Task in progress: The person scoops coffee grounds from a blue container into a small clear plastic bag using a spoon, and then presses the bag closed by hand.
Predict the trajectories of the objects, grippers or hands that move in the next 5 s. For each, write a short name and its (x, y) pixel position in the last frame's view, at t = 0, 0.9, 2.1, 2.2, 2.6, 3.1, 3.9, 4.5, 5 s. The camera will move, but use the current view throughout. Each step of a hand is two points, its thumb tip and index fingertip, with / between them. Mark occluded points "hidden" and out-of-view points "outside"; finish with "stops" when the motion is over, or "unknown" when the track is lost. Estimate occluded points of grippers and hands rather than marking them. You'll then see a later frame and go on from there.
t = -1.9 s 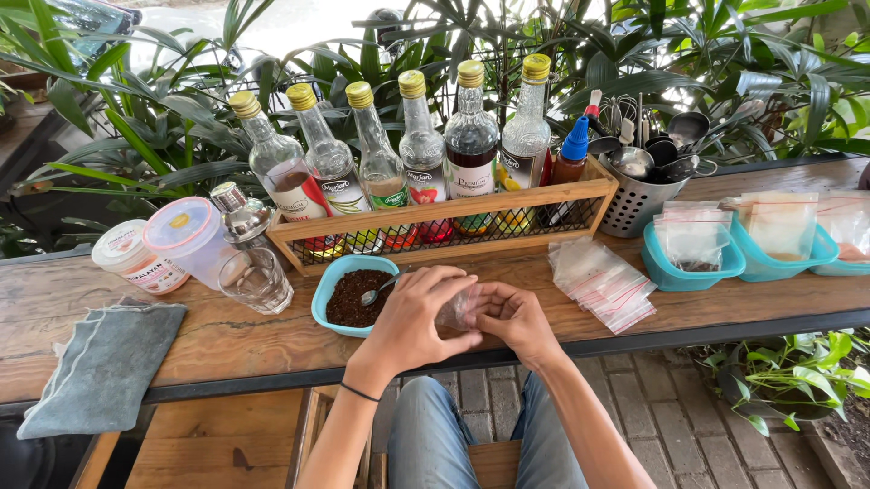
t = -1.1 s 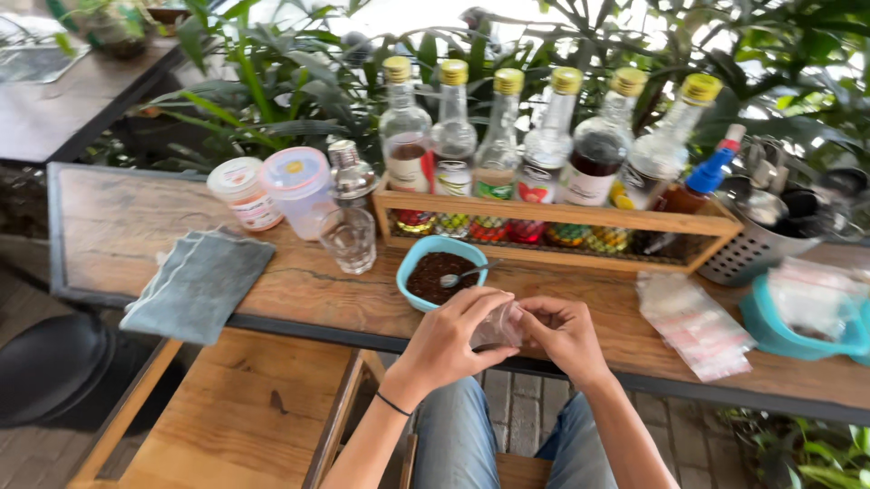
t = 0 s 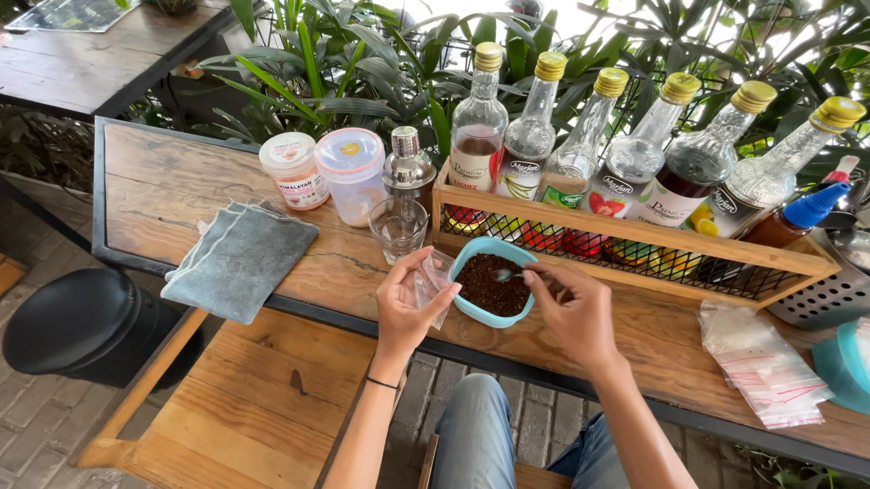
small clear plastic bag: (431, 284) (429, 286) (519, 283) (520, 282) (516, 284) (443, 288) (443, 298) (470, 284) (520, 281)
small metal spoon: (518, 274) (487, 287) (554, 278) (550, 282) (539, 286) (558, 255) (515, 291) (550, 262) (556, 275)
left hand: (462, 288)/(431, 248) (461, 289)/(431, 250) (542, 303)/(540, 250) (545, 306)/(543, 252) (536, 307)/(532, 256) (471, 295)/(447, 253) (470, 305)/(446, 265) (497, 298)/(473, 252) (545, 299)/(539, 248)
right hand: (528, 278)/(527, 270) (502, 291)/(489, 281) (581, 279)/(572, 267) (572, 287)/(564, 273) (563, 299)/(549, 284) (595, 258)/(583, 249) (527, 287)/(517, 282) (587, 261)/(576, 250) (586, 273)/(576, 262)

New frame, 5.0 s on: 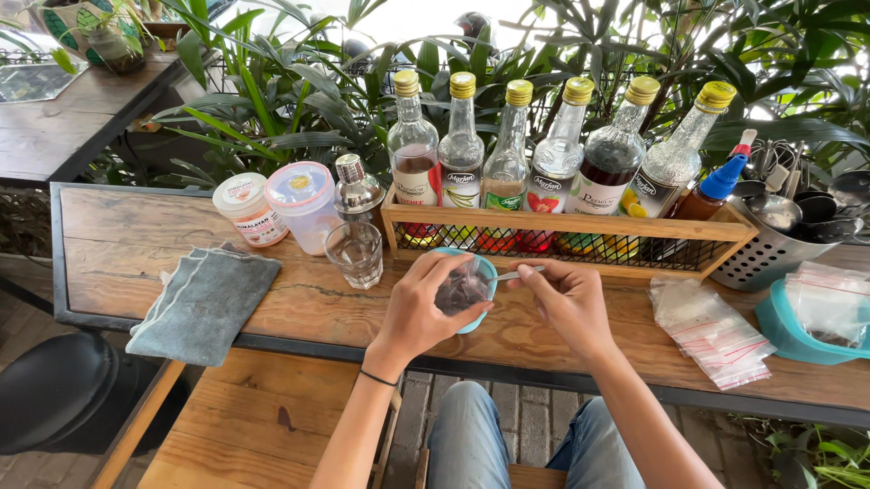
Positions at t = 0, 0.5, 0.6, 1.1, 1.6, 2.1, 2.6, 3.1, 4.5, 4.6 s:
small clear plastic bag: (461, 288) (463, 294) (463, 296) (392, 301) (396, 306) (395, 309) (428, 286) (467, 285) (367, 314) (370, 310)
small metal spoon: (504, 277) (489, 293) (487, 292) (499, 259) (486, 282) (463, 298) (498, 257) (505, 274) (472, 271) (467, 271)
left hand: (487, 302)/(473, 255) (488, 305)/(481, 261) (487, 309)/(480, 264) (418, 304)/(390, 273) (424, 311)/(396, 278) (425, 310)/(396, 277) (451, 298)/(431, 254) (487, 301)/(481, 252) (338, 294)/(376, 275) (358, 295)/(377, 274)
right hand: (523, 271)/(513, 262) (501, 294)/(488, 288) (501, 293)/(488, 286) (520, 256)/(510, 250) (497, 276)/(491, 275) (482, 286)/(472, 285) (529, 246)/(517, 240) (526, 267)/(516, 259) (496, 267)/(486, 260) (491, 266)/(481, 260)

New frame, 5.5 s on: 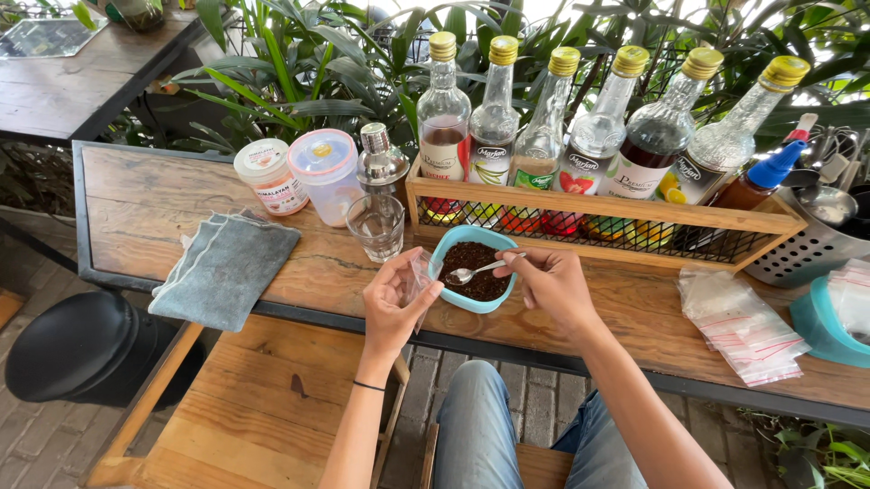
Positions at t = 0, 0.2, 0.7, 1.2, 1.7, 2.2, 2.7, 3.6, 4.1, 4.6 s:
small clear plastic bag: (415, 281) (438, 273) (493, 269) (496, 272) (416, 277) (419, 283) (443, 281) (492, 265) (488, 267) (425, 259)
small metal spoon: (483, 268) (508, 248) (536, 256) (525, 265) (528, 250) (506, 278) (520, 259) (532, 256) (517, 260) (536, 238)
left hand: (442, 285)/(419, 249) (466, 283)/(442, 238) (520, 288)/(512, 233) (521, 290)/(515, 241) (440, 282)/(417, 252) (447, 288)/(420, 253) (472, 292)/(444, 249) (515, 283)/(508, 233) (512, 283)/(504, 233) (432, 250)/(443, 232)
right hand: (510, 259)/(501, 252) (542, 240)/(529, 232) (559, 252)/(550, 241) (536, 272)/(525, 262) (548, 246)/(541, 239) (520, 274)/(511, 269) (550, 250)/(540, 243) (550, 255)/(541, 244) (529, 266)/(521, 255) (577, 245)/(565, 235)

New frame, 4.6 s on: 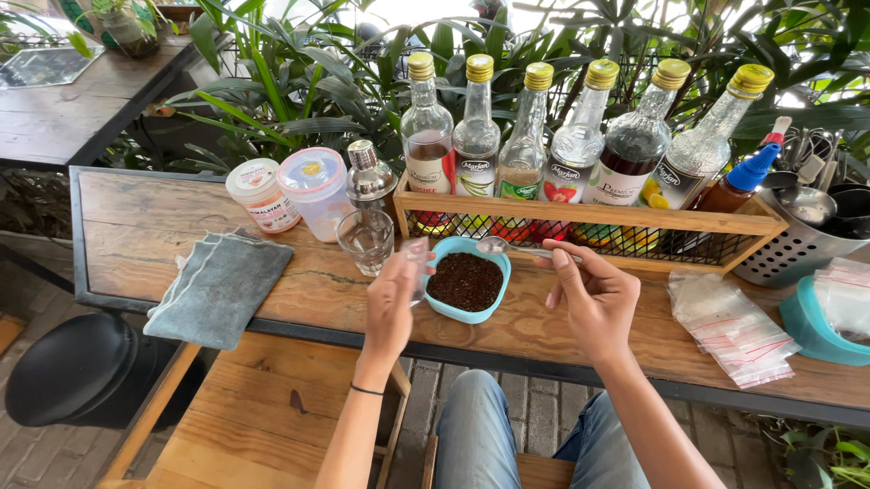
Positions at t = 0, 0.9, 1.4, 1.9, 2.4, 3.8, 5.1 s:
small clear plastic bag: (412, 273) (410, 285) (408, 295) (434, 281) (474, 279) (389, 300) (403, 300)
small metal spoon: (519, 249) (487, 275) (481, 290) (509, 260) (518, 268) (501, 268) (488, 280)
left hand: (417, 264)/(429, 245) (413, 286)/(417, 260) (420, 294)/(413, 271) (455, 291)/(441, 257) (500, 290)/(492, 253) (340, 280)/(388, 258) (424, 302)/(406, 265)
right hand: (560, 254)/(547, 245) (507, 272)/(499, 267) (496, 281)/(485, 281) (541, 250)/(530, 243) (536, 263)/(526, 254) (533, 267)/(525, 257) (509, 276)/(502, 268)

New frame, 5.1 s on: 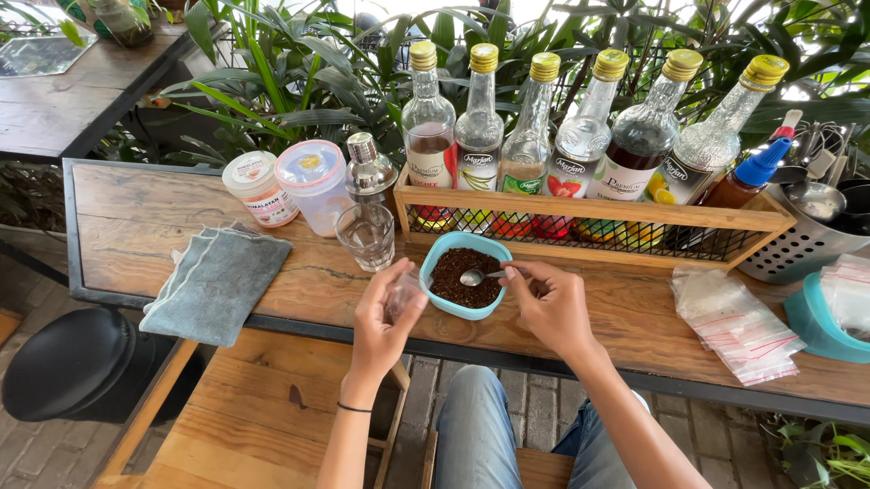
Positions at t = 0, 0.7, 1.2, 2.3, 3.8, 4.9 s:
small clear plastic bag: (404, 296) (407, 295) (446, 274) (449, 266) (578, 291) (555, 336)
small metal spoon: (489, 276) (472, 282) (512, 254) (528, 245) (499, 279) (499, 279)
left hand: (425, 298)/(406, 260) (436, 299)/(411, 261) (469, 288)/(452, 241) (472, 267)/(461, 234) (580, 331)/(573, 308) (544, 349)/(583, 319)
right hand: (512, 272)/(504, 263) (497, 274)/(487, 270) (545, 248)/(535, 238) (566, 251)/(556, 236) (610, 310)/(593, 318) (595, 346)/(580, 345)

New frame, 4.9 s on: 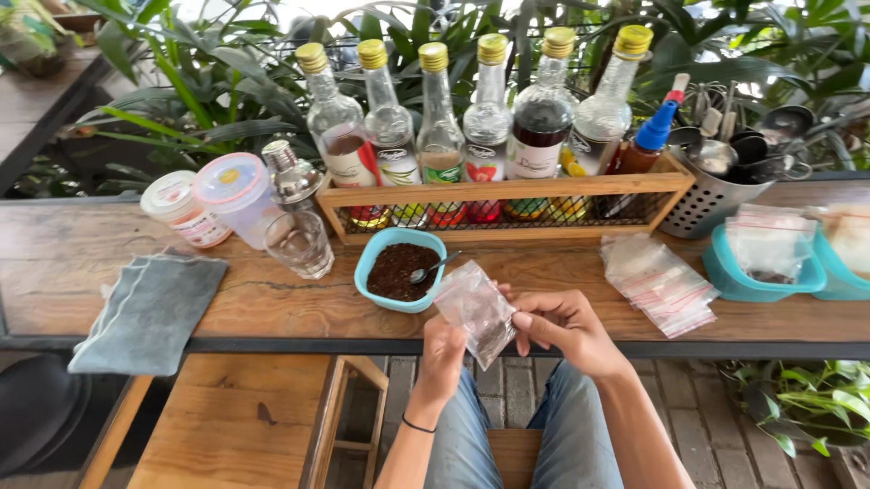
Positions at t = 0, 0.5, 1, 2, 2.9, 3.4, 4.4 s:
small clear plastic bag: (476, 312) (346, 323) (319, 281) (317, 287) (382, 271) (392, 271) (319, 305)
small metal spoon: (434, 266) (434, 266) (423, 263) (401, 268) (435, 240) (422, 250) (426, 262)
left hand: (457, 327)/(499, 292) (325, 330)/(362, 280) (343, 279)/(309, 239) (354, 284)/(313, 250) (411, 286)/(389, 231) (419, 285)/(403, 233) (283, 295)/(314, 262)
right hand: (517, 317)/(504, 318) (426, 321)/(410, 309) (442, 254)/(439, 252) (417, 259)/(409, 263) (449, 228)/(438, 233) (430, 255)/(422, 248) (437, 258)/(434, 252)

